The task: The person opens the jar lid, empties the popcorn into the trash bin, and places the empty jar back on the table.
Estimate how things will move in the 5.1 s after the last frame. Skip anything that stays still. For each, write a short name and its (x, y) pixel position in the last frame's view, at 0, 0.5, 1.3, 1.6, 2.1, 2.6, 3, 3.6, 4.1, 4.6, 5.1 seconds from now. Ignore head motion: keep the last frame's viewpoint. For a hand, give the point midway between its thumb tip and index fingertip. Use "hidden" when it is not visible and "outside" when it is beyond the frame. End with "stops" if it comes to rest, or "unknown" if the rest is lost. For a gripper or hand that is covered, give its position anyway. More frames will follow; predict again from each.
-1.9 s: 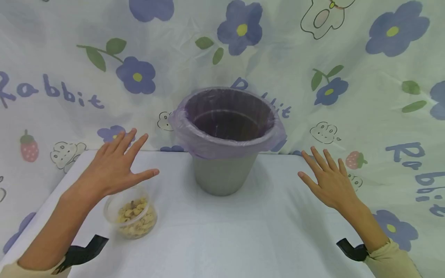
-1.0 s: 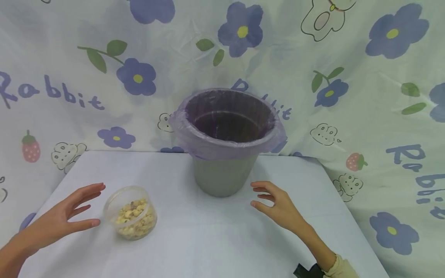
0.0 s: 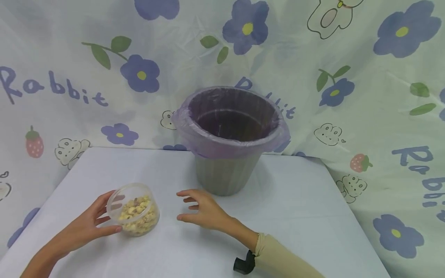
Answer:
clear plastic jar: (135, 211) (143, 211) (159, 207) (170, 209) (191, 206) (209, 207) (212, 213) (218, 211) (222, 206) (222, 205) (221, 213)
translucent round jar lid: (129, 203) (140, 202) (156, 199) (169, 200) (190, 197) (209, 199) (212, 206) (218, 205) (224, 197) (224, 197) (222, 205)
yellow popcorn: (138, 215) (146, 214) (161, 211) (171, 212) (192, 209) (209, 210) (213, 215) (218, 213) (221, 208) (222, 208) (219, 217)
left hand: (110, 209) (121, 206) (138, 203) (151, 206) (174, 203) (192, 204) (202, 206) (211, 206) (206, 196) (211, 199) (201, 199)
right hand: (168, 208) (148, 204) (163, 200) (174, 203) (192, 201) (204, 206) (207, 212) (210, 209) (215, 204) (216, 204) (214, 212)

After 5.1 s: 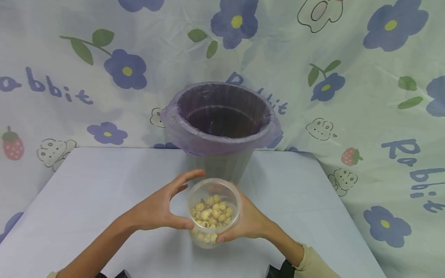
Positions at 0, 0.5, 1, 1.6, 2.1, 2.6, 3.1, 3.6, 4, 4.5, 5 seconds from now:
yellow popcorn: (211, 216) (213, 211) (211, 220) (215, 209) (216, 215) (219, 211) (217, 220) (218, 213) (216, 216) (219, 210) (218, 212)
left hand: (192, 199) (199, 201) (195, 207) (200, 200) (202, 204) (202, 202) (202, 208) (200, 203) (203, 204) (201, 200) (205, 204)

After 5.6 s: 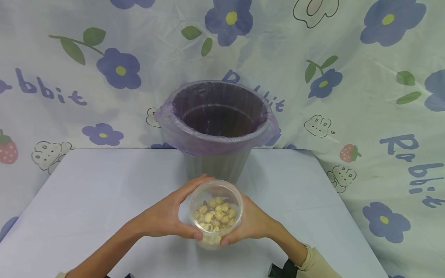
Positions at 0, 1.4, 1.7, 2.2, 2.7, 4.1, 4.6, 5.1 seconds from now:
clear plastic jar: (215, 214) (226, 208) (228, 206) (230, 205) (232, 204) (250, 197) (271, 182) (301, 149)
translucent round jar lid: (216, 206) (131, 195) (120, 202) (116, 205) (115, 207) (113, 215) stops
yellow popcorn: (214, 217) (225, 210) (227, 209) (229, 208) (231, 206) (248, 199) (267, 186) (298, 153)
left hand: (201, 207) (113, 192) (103, 198) (98, 206) (97, 212) (156, 105) (179, 103) (178, 104)
right hand: (208, 214) (218, 205) (221, 204) unknown

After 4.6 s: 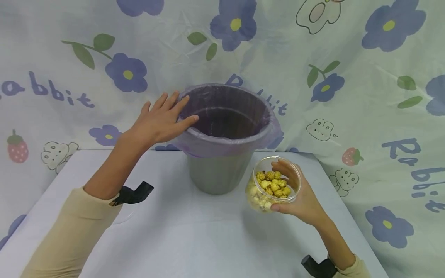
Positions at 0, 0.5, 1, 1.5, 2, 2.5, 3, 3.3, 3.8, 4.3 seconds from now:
clear plastic jar: (273, 184) (303, 152) (303, 123) (291, 108) (281, 96) (274, 91) stops
yellow popcorn: (270, 188) (300, 155) (304, 126) (294, 111) (285, 99) (277, 93) (267, 102) stops
right hand: (267, 184) (297, 152) (298, 124) (287, 109) (276, 98) (268, 91) (266, 93) stops

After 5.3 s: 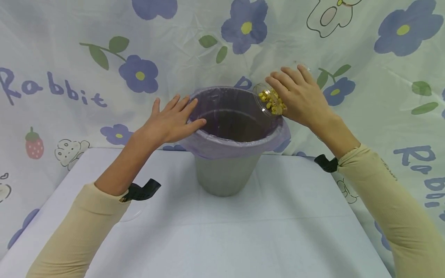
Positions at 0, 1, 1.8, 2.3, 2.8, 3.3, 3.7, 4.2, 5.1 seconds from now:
clear plastic jar: (280, 92) (279, 90) (279, 90) (276, 89) (273, 87) (273, 86) (313, 96) (314, 144) (304, 177)
right hand: (269, 94) (267, 94) (268, 94) (263, 93) (263, 98) (273, 87) (310, 93) (313, 140) (304, 173)

